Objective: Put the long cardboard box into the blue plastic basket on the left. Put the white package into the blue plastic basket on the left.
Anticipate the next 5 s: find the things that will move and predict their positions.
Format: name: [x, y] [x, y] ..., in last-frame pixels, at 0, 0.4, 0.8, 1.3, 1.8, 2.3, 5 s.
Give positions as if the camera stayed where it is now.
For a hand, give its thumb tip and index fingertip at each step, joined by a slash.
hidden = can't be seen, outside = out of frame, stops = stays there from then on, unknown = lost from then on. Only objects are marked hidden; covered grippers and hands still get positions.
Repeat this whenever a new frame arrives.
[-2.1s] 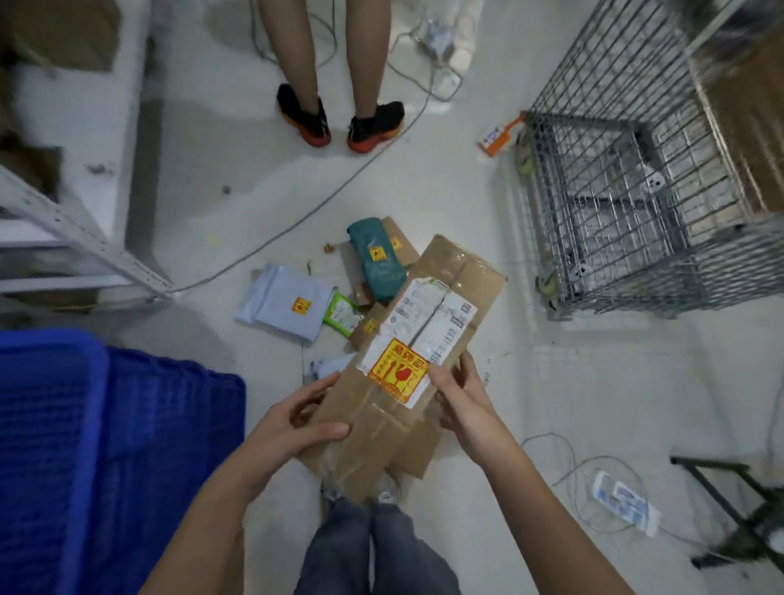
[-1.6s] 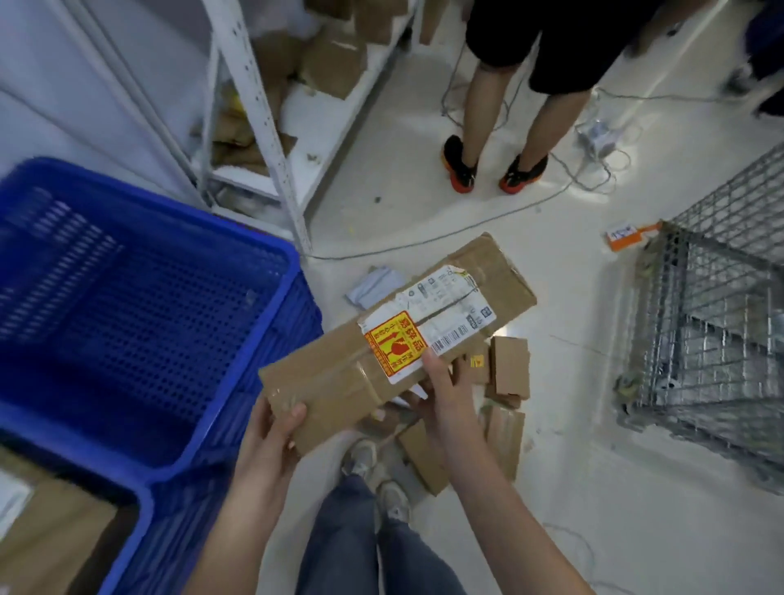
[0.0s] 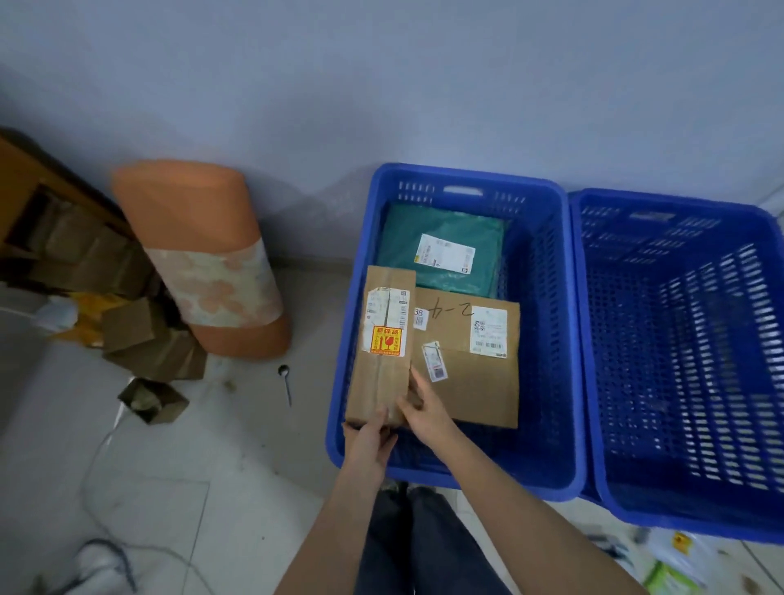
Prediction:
white plastic mailer package: [616, 555] [616, 555] [616, 555] [616, 555] [616, 555] [616, 555] outside
left hand: [388, 408]/[370, 408] [383, 400]/[381, 397] [413, 424]/[416, 427] [450, 433]/[457, 440] [631, 586]/[624, 590] outside outside
right hand: [396, 400]/[404, 361] [391, 395]/[400, 358] [416, 400]/[428, 380] [589, 523]/[589, 515] outside outside outside

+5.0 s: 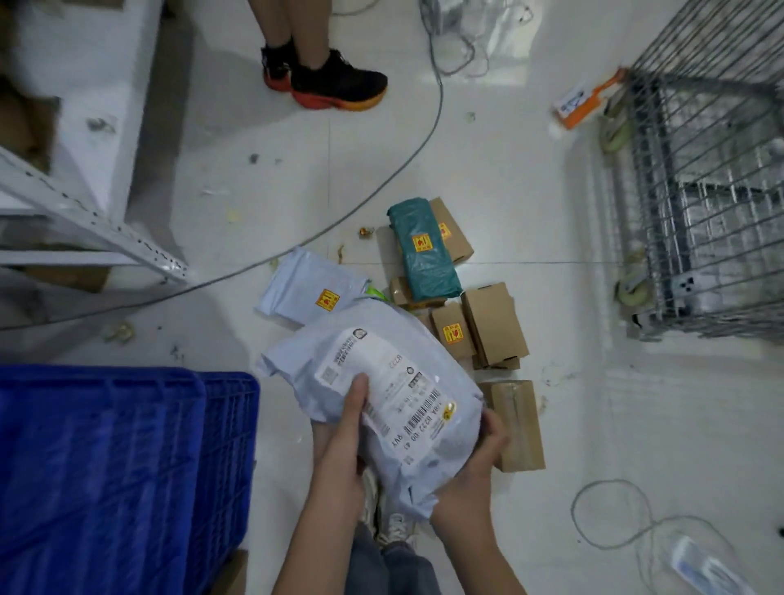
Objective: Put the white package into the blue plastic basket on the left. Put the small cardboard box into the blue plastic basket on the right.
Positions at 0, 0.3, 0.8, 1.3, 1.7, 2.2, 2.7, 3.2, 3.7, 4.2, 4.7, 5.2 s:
white plastic mailer package: [382, 395] [353, 422] outside hidden hidden outside outside outside outside stops
left hand: [365, 379]/[346, 360] [282, 410]/[316, 370] unknown
right hand: [432, 441]/[462, 398] [590, 460]/[535, 423] unknown

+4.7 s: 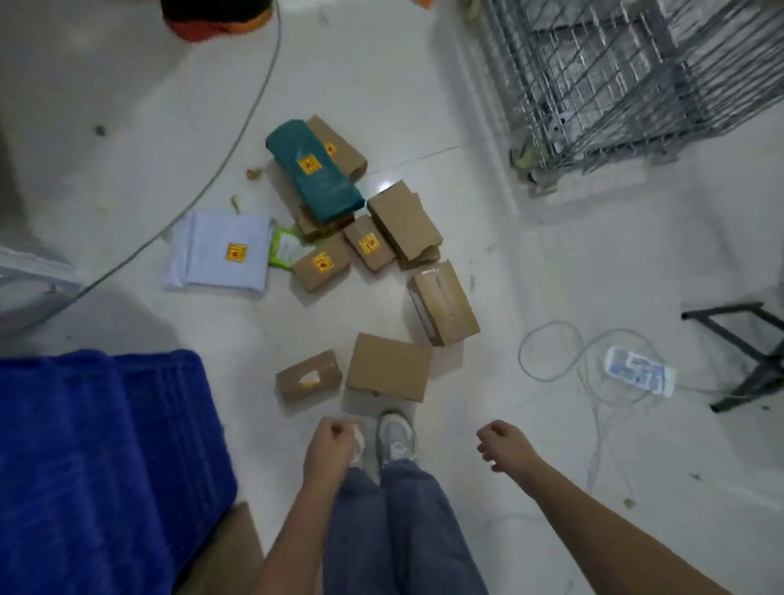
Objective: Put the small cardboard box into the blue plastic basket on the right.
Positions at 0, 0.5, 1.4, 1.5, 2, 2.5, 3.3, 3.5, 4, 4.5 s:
small cardboard box with white label: [390, 367] [392, 364] [401, 336] [407, 337] [389, 310] [127, 402] hidden outside outside outside
left hand: [345, 432]/[347, 436] [359, 353]/[349, 346] [350, 323]/[352, 313] [351, 326]/[355, 304] [378, 346]/[351, 335] outside/[37, 490] unknown
right hand: [480, 435]/[475, 444] [421, 366]/[439, 370] [470, 319]/[435, 331] [470, 314]/[431, 328] [419, 354]/[475, 317] [453, 413]/[379, 367] unknown

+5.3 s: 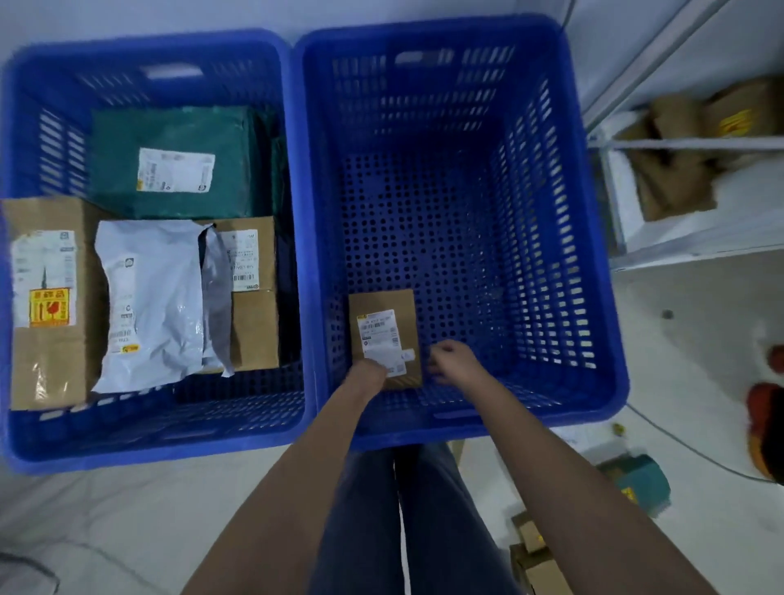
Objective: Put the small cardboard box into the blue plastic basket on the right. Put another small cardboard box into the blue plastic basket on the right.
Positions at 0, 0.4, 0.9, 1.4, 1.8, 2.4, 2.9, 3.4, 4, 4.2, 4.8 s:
small taped cardboard box with white label: [479, 588] [479, 588] [479, 588] [479, 588] [479, 588] [479, 588] [488, 584] outside outside outside outside
left hand: [377, 368]/[388, 377] [409, 357]/[411, 369] [475, 407]/[489, 428] outside outside outside/[482, 578] outside/[488, 565] outside/[482, 594] outside outside outside
right hand: [431, 350]/[426, 355] [597, 414]/[580, 406] outside outside outside outside outside outside outside outside outside

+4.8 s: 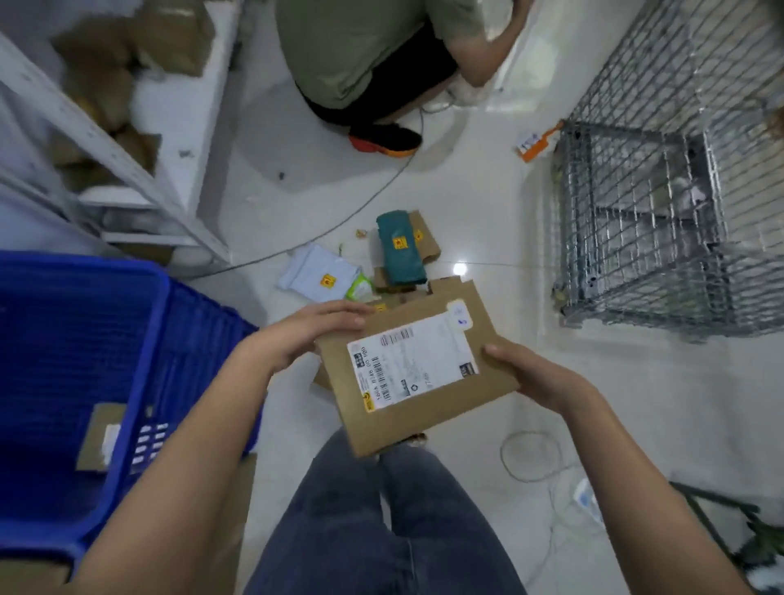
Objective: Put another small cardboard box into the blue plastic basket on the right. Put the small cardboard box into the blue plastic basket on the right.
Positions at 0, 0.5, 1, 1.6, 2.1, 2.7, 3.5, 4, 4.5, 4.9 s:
small taped cardboard box with white label: [414, 366] [164, 340] [9, 359] [66, 425] [97, 444] [80, 447] stops
left hand: [366, 321]/[374, 309] [162, 405]/[161, 381] outside [53, 453]/[52, 471] [110, 479]/[105, 492] [89, 477]/[85, 480] [173, 366]/[179, 365] [319, 389]/[326, 392] [342, 350]/[344, 351] [344, 359]/[339, 355]
right hand: [480, 351]/[459, 339] [199, 404]/[249, 356] [48, 343]/[77, 323] [85, 417]/[107, 398] [129, 424]/[129, 415] [98, 401]/[114, 391] [360, 390]/[367, 393] [465, 383]/[469, 381] [426, 359]/[425, 362] [387, 366]/[384, 370]

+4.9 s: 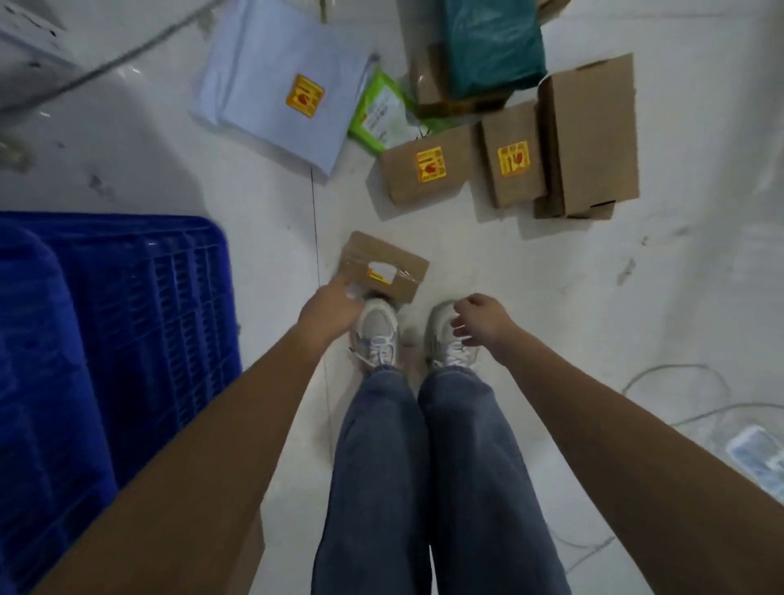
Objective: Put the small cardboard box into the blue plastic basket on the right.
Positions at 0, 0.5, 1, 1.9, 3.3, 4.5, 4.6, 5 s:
tiny narrow cardboard box: [383, 267] [393, 277] [384, 223] hidden outside outside outside outside
left hand: [363, 297]/[352, 281] [368, 237]/[356, 237] [301, 200]/[301, 200] unknown
right hand: [458, 306]/[452, 315] [416, 252]/[413, 259] [420, 206]/[415, 221] unknown

